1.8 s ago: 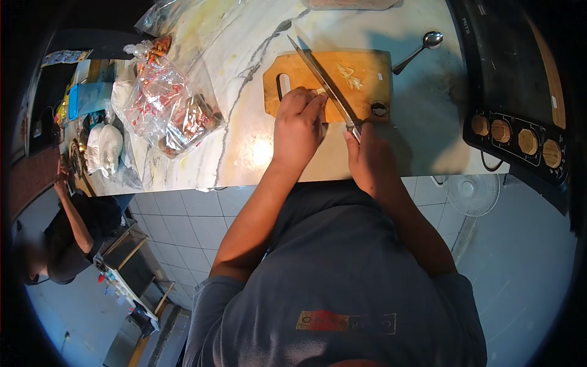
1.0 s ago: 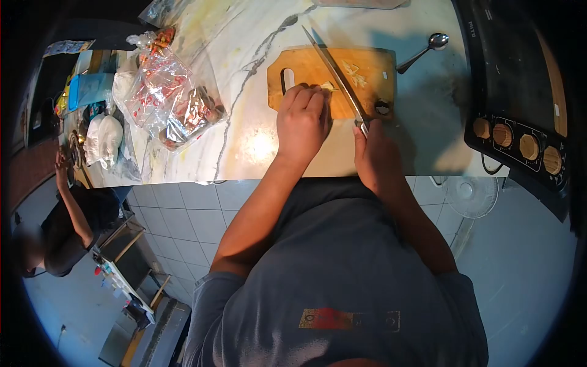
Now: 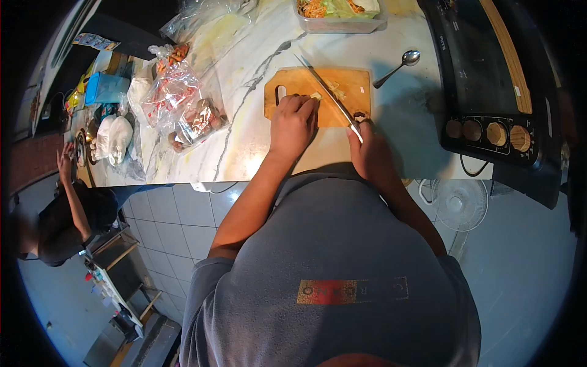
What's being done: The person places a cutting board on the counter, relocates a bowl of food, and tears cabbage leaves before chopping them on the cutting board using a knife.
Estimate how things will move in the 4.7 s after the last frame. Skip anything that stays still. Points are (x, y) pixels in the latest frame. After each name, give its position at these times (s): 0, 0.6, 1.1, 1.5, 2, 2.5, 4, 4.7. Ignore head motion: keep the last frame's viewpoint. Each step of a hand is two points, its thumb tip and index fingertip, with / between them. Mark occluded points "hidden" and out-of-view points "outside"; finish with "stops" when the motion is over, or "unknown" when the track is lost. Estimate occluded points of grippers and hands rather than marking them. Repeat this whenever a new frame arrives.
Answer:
right hand: (349, 130)/(361, 130) (341, 129)/(352, 135) (342, 127)/(352, 131) (340, 128)/(351, 133) (339, 126)/(350, 130) (342, 122)/(354, 124) (341, 127)/(354, 129) (335, 126)/(349, 129)

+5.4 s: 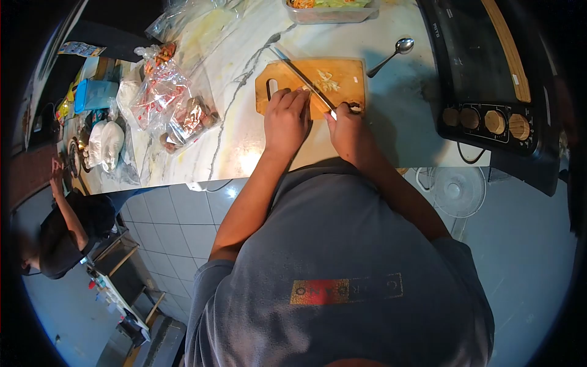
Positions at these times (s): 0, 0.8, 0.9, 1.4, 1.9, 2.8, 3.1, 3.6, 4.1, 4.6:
right hand: (326, 114)/(340, 115) (329, 118)/(342, 120) (328, 117)/(342, 119) (328, 116)/(342, 117) (334, 116)/(347, 116) (329, 122)/(342, 122) (329, 118)/(344, 118) (337, 120)/(351, 121) (331, 121)/(345, 125) (327, 119)/(342, 120)

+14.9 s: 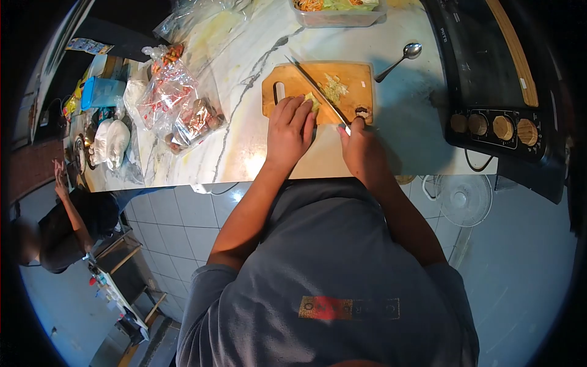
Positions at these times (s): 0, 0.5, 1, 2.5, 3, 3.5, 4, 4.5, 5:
long kitchen knife: (324, 96) (320, 94) (317, 96) (316, 94) (310, 91) (324, 95) (315, 94) (311, 93) (317, 94)
right hand: (339, 129)/(353, 129) (339, 129)/(350, 133) (333, 129)/(347, 130) (334, 127)/(349, 127) (325, 121)/(340, 122) (338, 126)/(352, 126) (333, 127)/(348, 129) (329, 122)/(345, 122) (335, 126)/(351, 127)

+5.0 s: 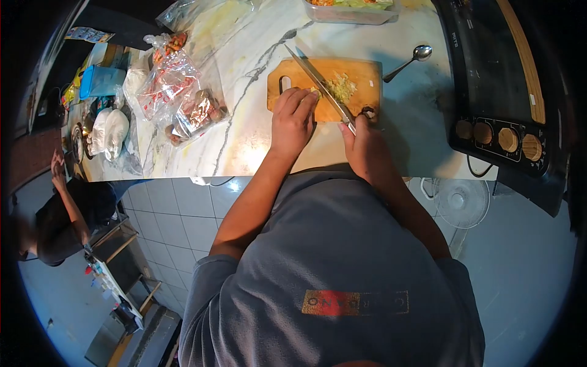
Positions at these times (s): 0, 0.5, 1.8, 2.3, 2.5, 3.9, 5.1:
right hand: (340, 125)/(357, 126) (338, 125)/(353, 128) (334, 124)/(350, 121) (333, 117)/(349, 114) (344, 123)/(359, 122) (338, 119)/(352, 121) (331, 114)/(347, 116)

